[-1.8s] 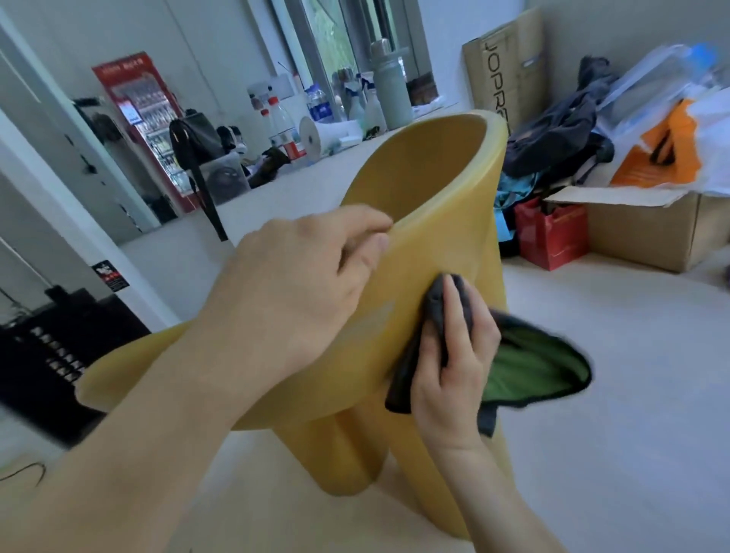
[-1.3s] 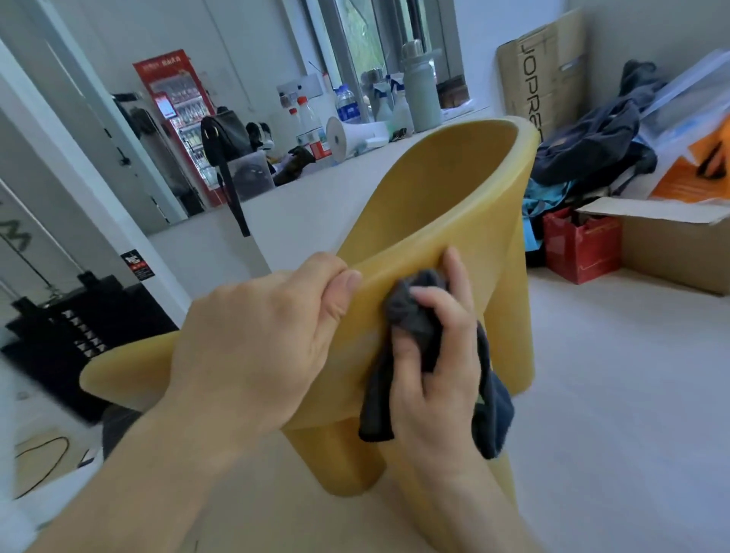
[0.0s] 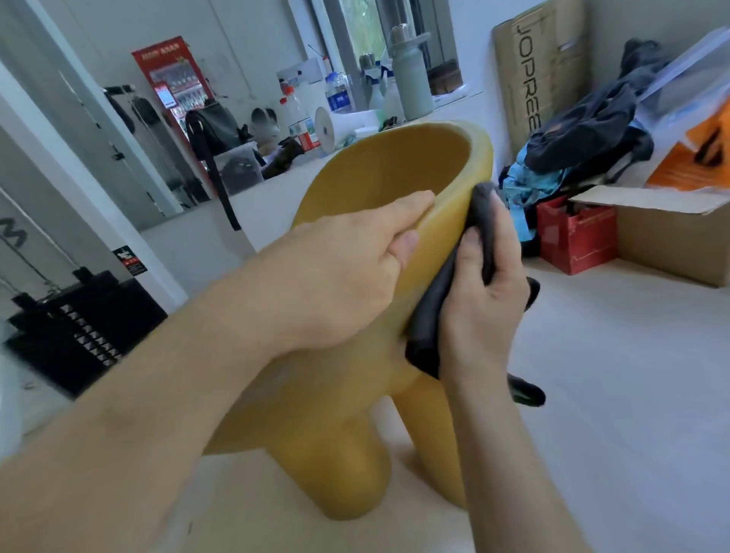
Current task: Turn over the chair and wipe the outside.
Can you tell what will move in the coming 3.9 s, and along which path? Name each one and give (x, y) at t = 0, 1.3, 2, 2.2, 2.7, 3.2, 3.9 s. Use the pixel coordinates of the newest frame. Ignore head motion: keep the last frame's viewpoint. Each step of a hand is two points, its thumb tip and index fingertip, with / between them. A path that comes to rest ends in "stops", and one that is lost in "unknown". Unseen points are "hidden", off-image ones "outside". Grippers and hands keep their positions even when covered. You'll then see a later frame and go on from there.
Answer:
yellow plastic chair: (359, 319) (334, 327) (324, 319) (344, 326) (347, 338) (347, 338) (296, 345)
dark gray and green towel: (462, 296) (398, 362) (432, 356) (374, 412) (434, 421) (369, 407) (329, 427)
left hand: (423, 223)/(447, 184) (304, 294)/(325, 258) (289, 305)/(300, 273) (290, 296)/(301, 267) (388, 426)/(417, 410) (280, 378)/(295, 337) (156, 363)/(168, 313)
right hand: (466, 238)/(480, 197) (345, 325)/(352, 277) (461, 253)/(468, 223) (349, 338)/(382, 287) (418, 350)/(431, 317) (393, 363)/(423, 325) (263, 402)/(233, 398)

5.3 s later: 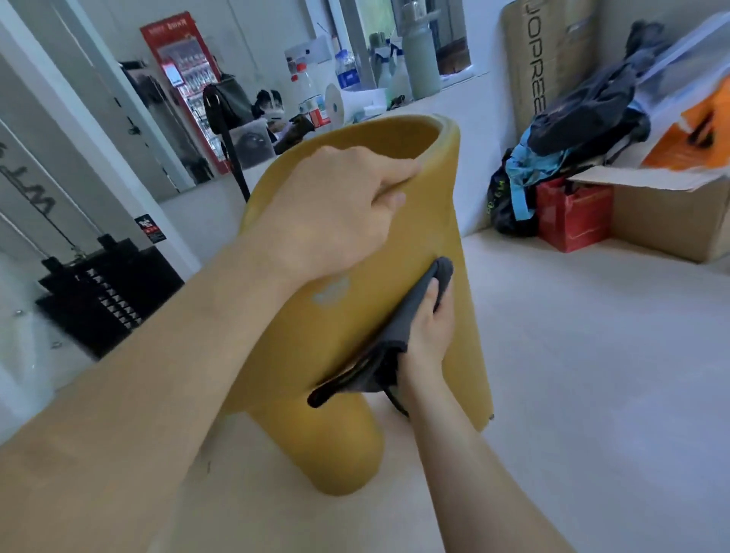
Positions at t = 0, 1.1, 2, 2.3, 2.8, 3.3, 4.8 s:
yellow plastic chair: (359, 296) (339, 295) (358, 279) (360, 285) (357, 286) (350, 289) (358, 285)
dark gray and green towel: (394, 342) (411, 341) (370, 359) (407, 351) (435, 316) (419, 281) (451, 341)
left hand: (407, 181)/(435, 145) (288, 264)/(261, 307) (409, 197)/(416, 148) (411, 198)/(420, 150) (405, 201)/(415, 157) (393, 204)/(409, 161) (390, 218)/(395, 168)
right hand: (435, 278)/(446, 262) (426, 281)/(437, 262) (405, 297)/(433, 269) (424, 307)/(429, 292) (445, 260)/(444, 239) (405, 247)/(418, 208) (440, 278)/(445, 269)

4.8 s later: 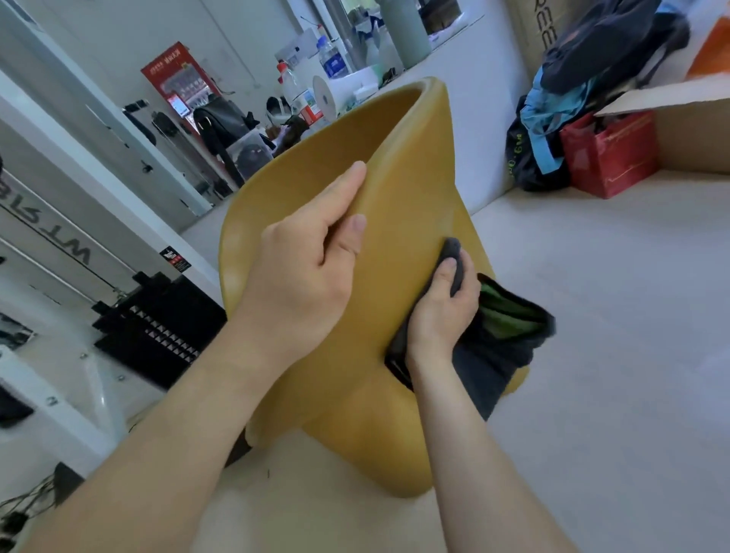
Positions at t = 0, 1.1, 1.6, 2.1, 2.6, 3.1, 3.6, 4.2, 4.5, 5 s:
yellow plastic chair: (365, 285) (352, 286) (367, 266) (374, 262) (374, 262) (374, 262) (378, 254) (377, 257) (373, 252) (371, 261)
dark gray and green towel: (473, 331) (437, 350) (437, 331) (440, 338) (474, 347) (474, 326) (419, 348) (402, 378) (427, 336) (433, 338)
left hand: (360, 214)/(356, 155) (360, 279)/(372, 302) (424, 240)/(410, 170) (442, 293)/(457, 265) (451, 259)/(441, 271) (456, 242)/(444, 263) (422, 241)/(413, 180) (410, 223)/(414, 173) (435, 211)/(419, 157) (436, 210)/(429, 157)
right hand: (449, 263)/(455, 251) (438, 302)/(443, 281) (440, 293)/(459, 258) (428, 303)/(446, 280) (468, 297)/(491, 254) (456, 304)/(476, 260) (437, 311)/(442, 289) (443, 309)/(469, 285) (456, 278)/(466, 261) (430, 279)/(467, 250)

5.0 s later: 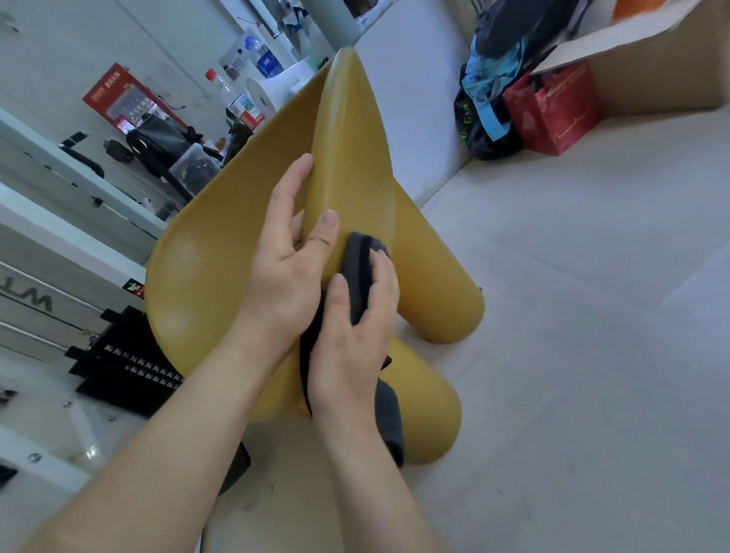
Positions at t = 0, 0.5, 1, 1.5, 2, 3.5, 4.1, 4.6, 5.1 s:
yellow plastic chair: (314, 262) (317, 265) (311, 269) (306, 275) (286, 266) (326, 272) (307, 276) (295, 273) (295, 273)
dark gray and green towel: (356, 336) (332, 380) (289, 482) (311, 474) (379, 390) (467, 308) (379, 486) (406, 392) (287, 364)
left hand: (330, 207)/(314, 154) (312, 227)/(300, 177) (297, 256)/(286, 214) (269, 373)/(288, 352) (340, 322)/(349, 280) (416, 356)/(420, 305) (382, 384)/(387, 349) (343, 348)/(354, 332) (264, 398)/(292, 355)
right hand: (345, 277)/(375, 241) (326, 332)/(361, 296) (322, 390)/(346, 369) (302, 389)/(339, 355) (376, 301)/(399, 255) (469, 243)/(493, 200) (397, 383)/(384, 407) (359, 306)/(352, 326) (249, 261)/(266, 284)

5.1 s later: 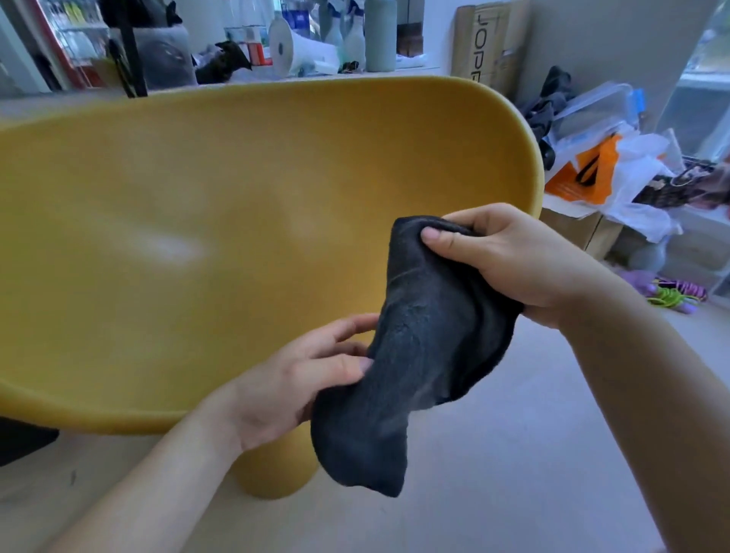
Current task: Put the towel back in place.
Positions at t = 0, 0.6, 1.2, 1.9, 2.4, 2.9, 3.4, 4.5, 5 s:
dark gray and green towel: (411, 342) outside hidden outside outside outside outside outside (213, 25)

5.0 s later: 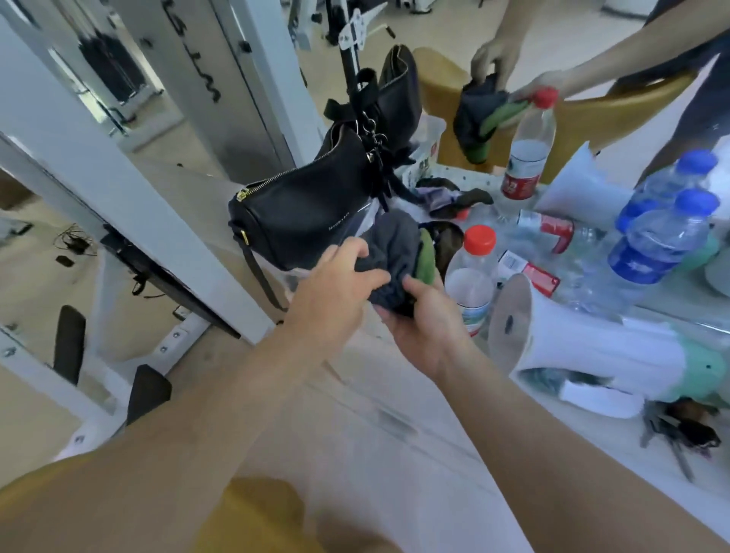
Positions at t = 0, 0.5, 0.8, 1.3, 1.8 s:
yellow plastic chair: (194, 525) (194, 525) outside outside outside
dark gray and green towel: (397, 260) (404, 282) stops
left hand: (357, 289)/(384, 267) (370, 358)/(402, 326) outside/(302, 522) (247, 516)/(283, 490) (424, 453)/(441, 419)
right hand: (402, 279)/(400, 252) (388, 333)/(404, 311) outside/(318, 540) outside outside/(573, 524)

